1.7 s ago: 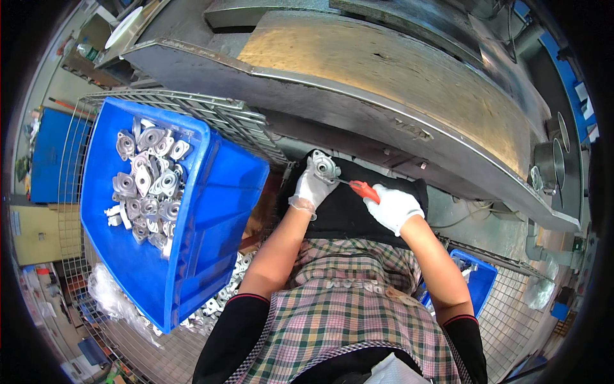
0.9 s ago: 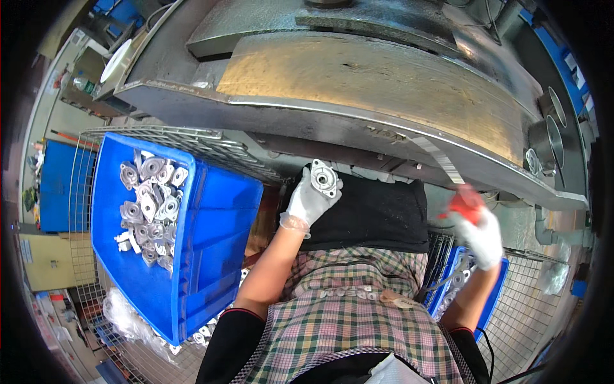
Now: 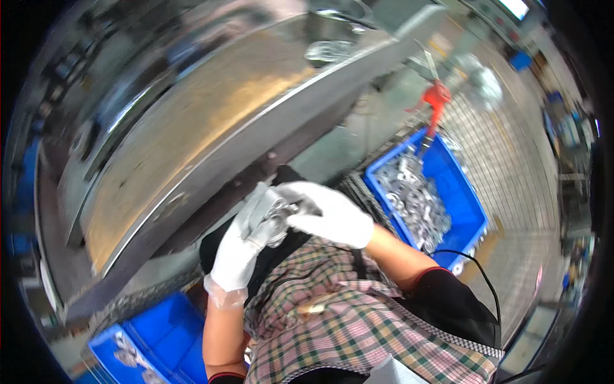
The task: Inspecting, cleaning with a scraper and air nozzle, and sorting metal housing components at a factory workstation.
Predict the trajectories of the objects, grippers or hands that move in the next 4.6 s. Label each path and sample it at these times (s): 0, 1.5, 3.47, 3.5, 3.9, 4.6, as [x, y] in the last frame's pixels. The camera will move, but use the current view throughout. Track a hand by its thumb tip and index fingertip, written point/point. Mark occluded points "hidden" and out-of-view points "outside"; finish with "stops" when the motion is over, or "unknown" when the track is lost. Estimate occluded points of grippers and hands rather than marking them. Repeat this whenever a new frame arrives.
red air blow gun: [436, 97] [436, 97] [438, 93] [440, 92] [286, 79] [102, 150]
metal flange housing: [84, 140] [79, 140] [148, 166] stops
metal flange housing: hidden hidden [103, 188] [108, 185] [121, 187] [122, 187]
left hand: [270, 223]/[271, 193] [152, 362]/[149, 354] [111, 208]/[98, 199] [117, 197]/[104, 189] [135, 194]/[124, 192] [133, 196]/[127, 192]
right hand: [289, 219]/[282, 187] [94, 126]/[92, 117] [436, 99]/[441, 97] [437, 99]/[442, 95] [288, 96]/[280, 90] [122, 148]/[127, 136]

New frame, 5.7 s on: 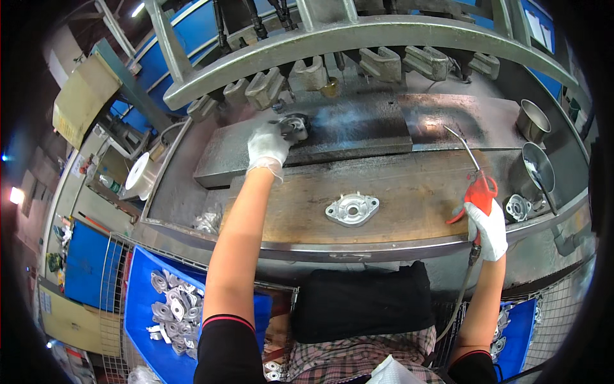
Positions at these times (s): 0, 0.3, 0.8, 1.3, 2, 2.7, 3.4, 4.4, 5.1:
red air blow gun: [481, 192] [481, 194] [482, 191] [481, 189] [480, 191] [361, 291] [352, 291] [356, 286] [343, 284]
metal flange housing: [352, 209] [352, 209] [352, 209] [353, 207] [338, 272] [316, 279] stops
left hand: [294, 138]/[284, 127] [294, 126]/[291, 118] [287, 128]/[288, 114] [349, 230]/[339, 183] [308, 248]/[348, 235] [302, 272]/[313, 270] [305, 275]/[316, 271] [304, 275]/[317, 270] [310, 276]/[316, 269]
right hand: [469, 204]/[469, 202] [469, 206]/[469, 201] [471, 203]/[469, 200] [468, 197]/[466, 199] [467, 199]/[466, 197] [360, 305]/[371, 298] [356, 303]/[363, 300] [360, 299]/[367, 297] [346, 297]/[354, 294]

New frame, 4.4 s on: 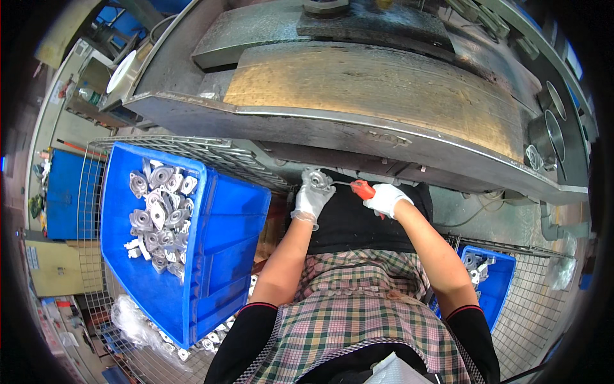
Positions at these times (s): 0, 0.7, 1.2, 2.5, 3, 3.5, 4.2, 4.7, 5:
red air blow gun: [363, 190] [351, 185] [341, 178] [342, 181] [359, 198] [356, 198] [549, 215] [544, 247] [546, 249]
metal flange housing: [318, 180] [318, 179] [319, 182] [320, 183] [320, 180] [318, 181] [364, 83] [383, 58] [387, 84]
left hand: [303, 173]/[318, 170] [307, 176]/[316, 168] [310, 183]/[320, 171] [307, 175]/[322, 168] [302, 174]/[318, 170] [299, 174]/[317, 170] [375, 108]/[361, 61] [390, 80]/[390, 41] [399, 93]/[389, 72]
right hand: [366, 205]/[373, 205] [354, 200]/[360, 199] [345, 191]/[352, 193] [345, 194]/[351, 190] [365, 211]/[371, 206] [360, 210]/[368, 204] [537, 212]/[536, 208] [549, 241]/[555, 245] [556, 187]/[568, 180]

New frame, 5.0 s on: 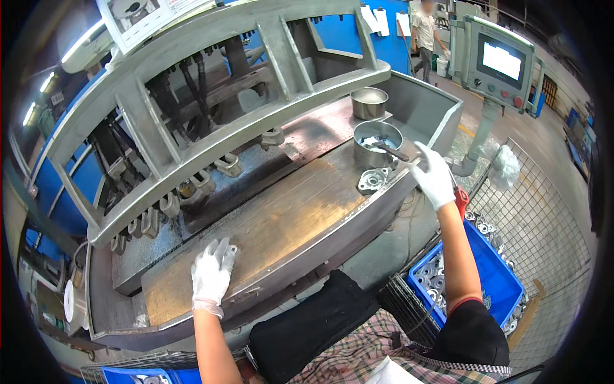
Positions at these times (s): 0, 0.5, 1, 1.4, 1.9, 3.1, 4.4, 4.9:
dark-handled brush: [390, 151] [394, 138] [391, 128] [394, 140] [395, 145] [225, 136] [215, 186] [159, 225]
right hand: [413, 166]/[418, 145] [399, 134]/[401, 132] [404, 122]/[403, 119] [408, 136]/[407, 132] [413, 140]/[410, 134] [240, 128]/[243, 124] [201, 193]/[208, 188] [163, 226]/[170, 224]

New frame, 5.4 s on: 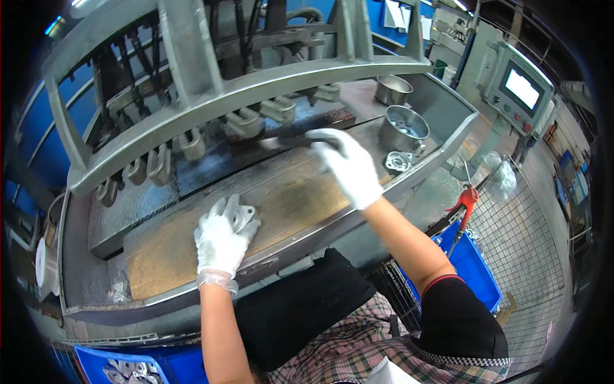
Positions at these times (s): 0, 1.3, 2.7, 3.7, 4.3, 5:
red air blow gun: [468, 199] [468, 199] [311, 292] [283, 308] stops
metal flange housing: [240, 218] [244, 208] [255, 311] stops
dark-handled brush: [299, 141] [436, 140] hidden hidden hidden hidden
left hand: [254, 224]/[233, 199] [253, 217]/[247, 192] [238, 310]/[250, 301] stops
right hand: [317, 147]/[312, 135] [484, 179]/[484, 171] [318, 301]/[314, 289] [289, 314]/[294, 304] stops

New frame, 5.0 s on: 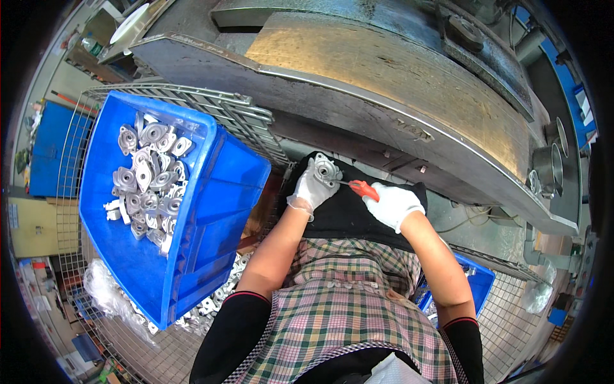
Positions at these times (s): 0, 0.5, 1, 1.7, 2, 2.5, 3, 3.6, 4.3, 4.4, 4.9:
red air blow gun: [363, 189] [352, 170] [351, 168] [355, 169] [362, 193] [383, 195] [545, 266] [535, 268] [535, 268] [535, 268] hidden
metal flange housing: [325, 170] [326, 172] [326, 171] [324, 171] [325, 171] [325, 172] [411, 185] [463, 288] hidden hidden hidden
metal flange housing: [464, 32] [464, 32] [464, 32] [464, 32] [464, 32] [464, 32] [464, 32] [464, 32] [464, 32] [464, 32] outside
left hand: [308, 159]/[327, 159] [316, 167]/[330, 158] [309, 162]/[329, 160] [309, 162]/[327, 159] [307, 161]/[324, 157] [315, 161]/[333, 162] [418, 175]/[419, 170] [434, 248]/[449, 223] [171, 135]/[179, 122] [160, 161]/[165, 155] [186, 182]/[185, 168]
right hand: [367, 199]/[376, 194] [355, 177]/[365, 176] [352, 176]/[362, 174] [357, 176]/[367, 175] [365, 203]/[375, 198] [383, 206]/[392, 201] [540, 259]/[542, 262] [461, 292]/[464, 291] [458, 88]/[457, 78] [423, 38]/[421, 31] outside

